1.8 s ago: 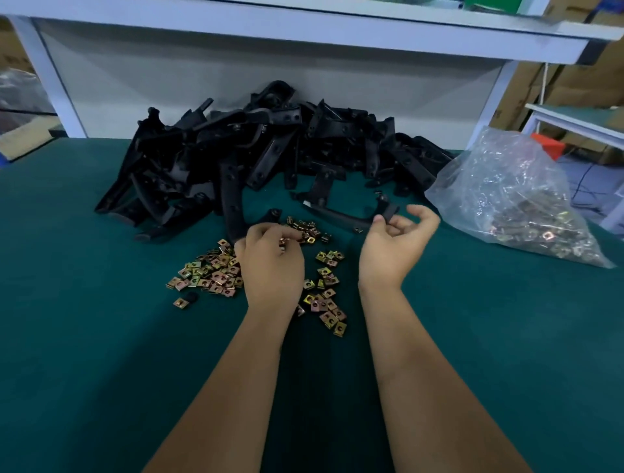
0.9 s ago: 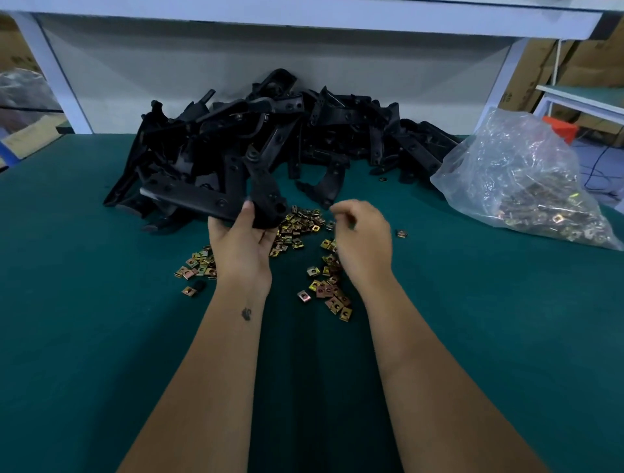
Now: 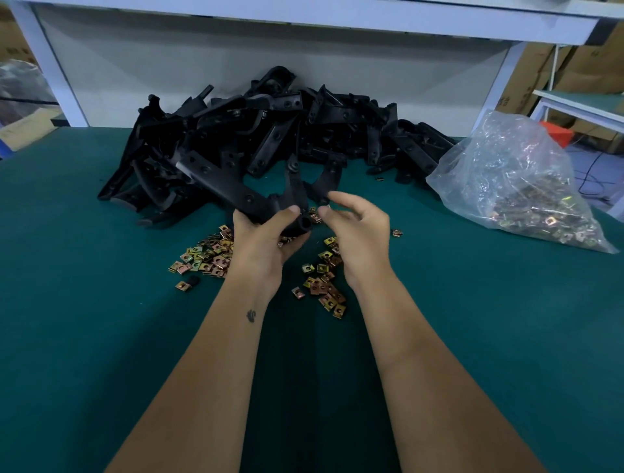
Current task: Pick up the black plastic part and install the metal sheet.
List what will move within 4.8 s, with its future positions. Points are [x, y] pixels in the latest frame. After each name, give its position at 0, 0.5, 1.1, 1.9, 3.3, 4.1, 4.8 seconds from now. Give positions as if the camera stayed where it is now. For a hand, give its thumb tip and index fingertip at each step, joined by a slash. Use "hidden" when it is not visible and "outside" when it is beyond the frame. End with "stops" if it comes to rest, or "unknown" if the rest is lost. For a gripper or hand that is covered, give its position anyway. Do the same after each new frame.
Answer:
black plastic angled bracket: [253, 203] [256, 199] [258, 197] [264, 194] [246, 201] [241, 203] [264, 202]
brass metal sheet clip: hidden [313, 206] [309, 207] hidden [297, 210] [288, 208] [304, 214]
brass metal sheet clip: hidden hidden hidden hidden [312, 212] [317, 209] [327, 196]
left hand: [295, 207]/[272, 195] [295, 205]/[276, 193] [296, 206]/[277, 187] [301, 213]/[285, 193] [298, 214]/[270, 198] [296, 213]/[259, 198] [306, 218]/[284, 198]
right hand: [319, 210]/[327, 193] [316, 208]/[312, 202] [310, 210]/[309, 203] [304, 217]/[300, 219] [318, 211]/[312, 200] [320, 213]/[315, 201] [332, 204]/[328, 194]

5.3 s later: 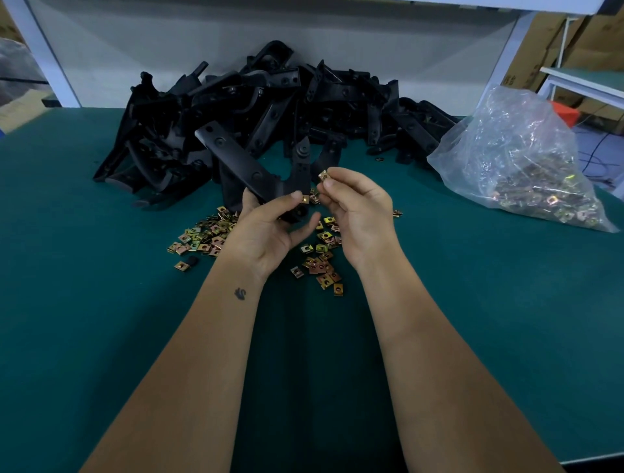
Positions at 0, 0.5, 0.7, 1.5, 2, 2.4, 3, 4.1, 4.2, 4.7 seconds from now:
black plastic angled bracket: [261, 181] [265, 179] [265, 179] [271, 181] [272, 182] [274, 181] [273, 179] [274, 174] [274, 172] [274, 181]
brass metal sheet clip: [304, 199] [306, 209] [305, 207] [311, 215] [311, 217] [309, 221] [313, 214] hidden hidden hidden
left hand: [303, 195]/[282, 178] [302, 191]/[287, 173] [303, 191]/[286, 174] [308, 199]/[289, 171] [310, 201]/[292, 174] [309, 202]/[293, 175] [310, 197]/[292, 166] [305, 202]/[299, 169] [303, 202]/[298, 168] [308, 195]/[300, 175]
right hand: [323, 186]/[325, 174] [322, 186]/[325, 169] [327, 184]/[331, 168] [317, 190]/[322, 171] [319, 192]/[322, 170] [320, 197]/[325, 175] [315, 186]/[323, 169] [309, 175]/[314, 196] [309, 175]/[315, 197] [311, 177]/[312, 192]

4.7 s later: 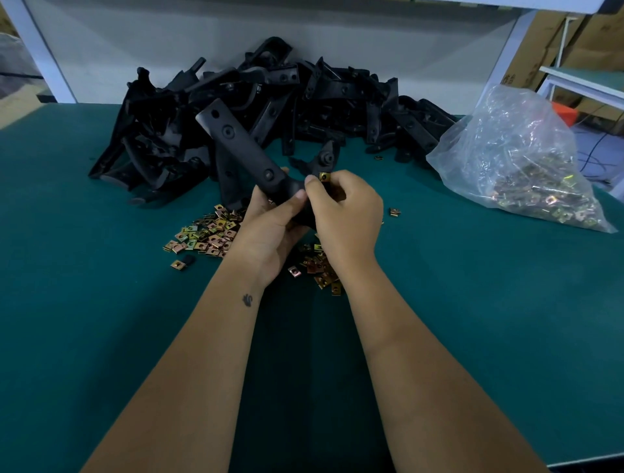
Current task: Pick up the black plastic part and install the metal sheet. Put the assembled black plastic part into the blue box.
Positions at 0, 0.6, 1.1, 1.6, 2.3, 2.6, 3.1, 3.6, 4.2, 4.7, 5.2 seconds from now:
black plastic angled bracket: [272, 179] [240, 184] [248, 177] [269, 177] [547, 219] outside outside outside hidden hidden hidden
black plastic angled bracket: [229, 185] [229, 185] [229, 185] [229, 185] [229, 185] [229, 185] [229, 185] [229, 185] [229, 185] [229, 185] [231, 170]
brass metal sheet clip: hidden [292, 188] [309, 183] [330, 165] outside hidden hidden hidden hidden hidden hidden
brass metal sheet clip: [325, 178] [279, 158] [295, 153] [312, 137] [595, 166] hidden hidden hidden hidden hidden hidden
left hand: [306, 194]/[298, 173] [275, 196]/[269, 182] [261, 181]/[258, 172] [277, 178]/[273, 173] [523, 209]/[531, 222] outside outside outside [347, 219]/[373, 218] [262, 204]/[260, 177] [238, 184]/[228, 178]
right hand: [310, 175]/[310, 191] [274, 190]/[295, 197] [296, 182]/[308, 193] [295, 184]/[295, 183] [527, 207]/[520, 211] outside outside outside [452, 193]/[443, 191] [313, 203]/[309, 200] [322, 202]/[311, 195]

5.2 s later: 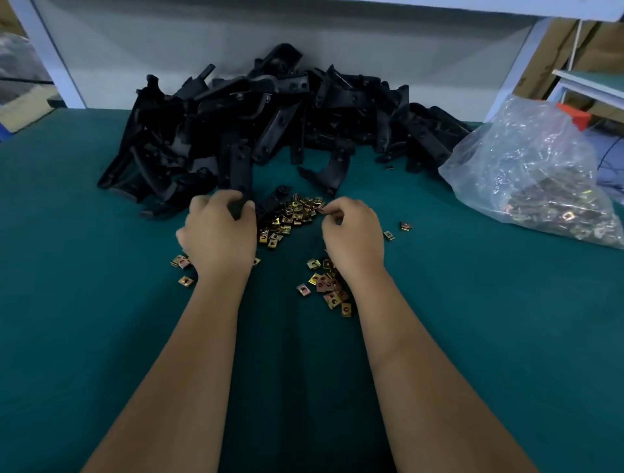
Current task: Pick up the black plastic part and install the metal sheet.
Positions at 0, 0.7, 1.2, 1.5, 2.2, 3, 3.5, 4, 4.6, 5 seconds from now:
black plastic angled bracket: [241, 185] [234, 169] [216, 156] [243, 155] [242, 161] [290, 185] [274, 197] [275, 195] [280, 199] [279, 200]
left hand: [247, 198]/[237, 191] [244, 201]/[224, 195] [238, 179]/[239, 174] [245, 185]/[240, 171] [245, 177]/[262, 167] [285, 186]/[297, 188] [314, 214]/[314, 184] [321, 218]/[318, 187] [321, 219]/[322, 188] [324, 223]/[326, 190]
right hand: [332, 216]/[321, 208] [293, 231]/[286, 210] [292, 231]/[294, 221] [298, 231]/[301, 231] [316, 210]/[315, 198] [324, 196]/[327, 182] [323, 195]/[327, 180] [327, 195]/[332, 179] [324, 196]/[333, 187] [324, 197]/[329, 186]

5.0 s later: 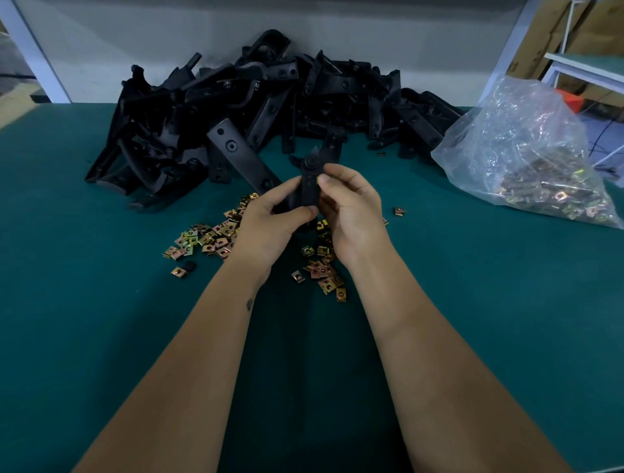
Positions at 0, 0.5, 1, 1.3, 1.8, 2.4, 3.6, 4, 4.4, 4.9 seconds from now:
black plastic angled bracket: [268, 183] [267, 184] [266, 184] [266, 184] [265, 182] [264, 183] [261, 179] [197, 176] [203, 177] [218, 175]
brass metal sheet clip: hidden hidden hidden hidden hidden hidden [313, 178] [237, 148] [247, 150] [265, 154]
left hand: [316, 209]/[318, 175] [316, 210]/[320, 175] [316, 210]/[317, 174] [317, 208]/[319, 174] [317, 208]/[322, 173] [318, 205]/[322, 171] [311, 203]/[317, 174] [255, 170]/[234, 152] [264, 173]/[249, 151] [279, 180]/[266, 157]
right hand: [316, 183]/[320, 172] [314, 184]/[319, 176] [314, 183]/[320, 176] [312, 183]/[320, 176] [312, 182]/[317, 177] [311, 178]/[315, 172] [300, 175]/[306, 196] [311, 202]/[300, 196] [288, 222]/[290, 223] [305, 184]/[305, 179]

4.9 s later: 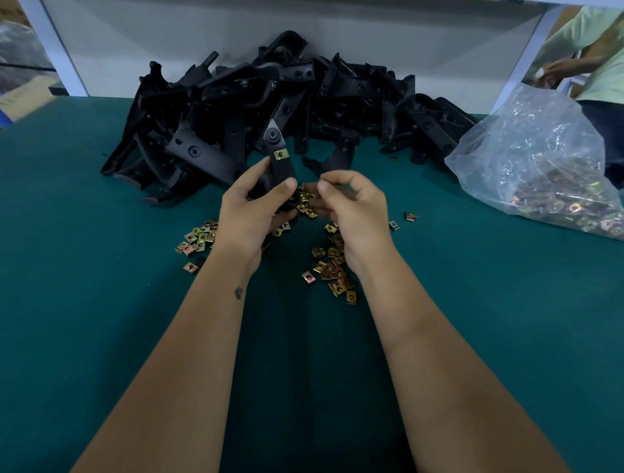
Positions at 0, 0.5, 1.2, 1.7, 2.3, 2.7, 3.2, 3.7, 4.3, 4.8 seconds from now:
black plastic angled bracket: [234, 173] [242, 170] [249, 169] [249, 168] [249, 168] [248, 169] [251, 169] [252, 169] [235, 180] [242, 182]
brass metal sheet clip: [281, 154] [291, 156] [295, 157] [297, 158] [297, 159] [297, 158] [298, 159] [300, 160] [281, 156] [290, 159]
brass metal sheet clip: hidden [323, 176] [311, 187] [314, 187] [309, 191] hidden hidden hidden [302, 182] [309, 187]
left hand: [293, 180]/[282, 157] [294, 190]/[292, 160] [295, 195]/[294, 157] [295, 190]/[300, 160] [296, 191]/[296, 159] [296, 193]/[294, 157] [298, 193]/[290, 155] [300, 193]/[292, 155] [290, 187]/[289, 160] [291, 176]/[297, 167]
right hand: [319, 186]/[319, 180] [322, 185]/[327, 174] [315, 190]/[310, 180] [317, 190]/[314, 181] [309, 191]/[307, 186] [307, 189]/[304, 190] [308, 189]/[305, 191] [303, 192]/[300, 195] [290, 195]/[297, 181] [293, 186]/[308, 204]

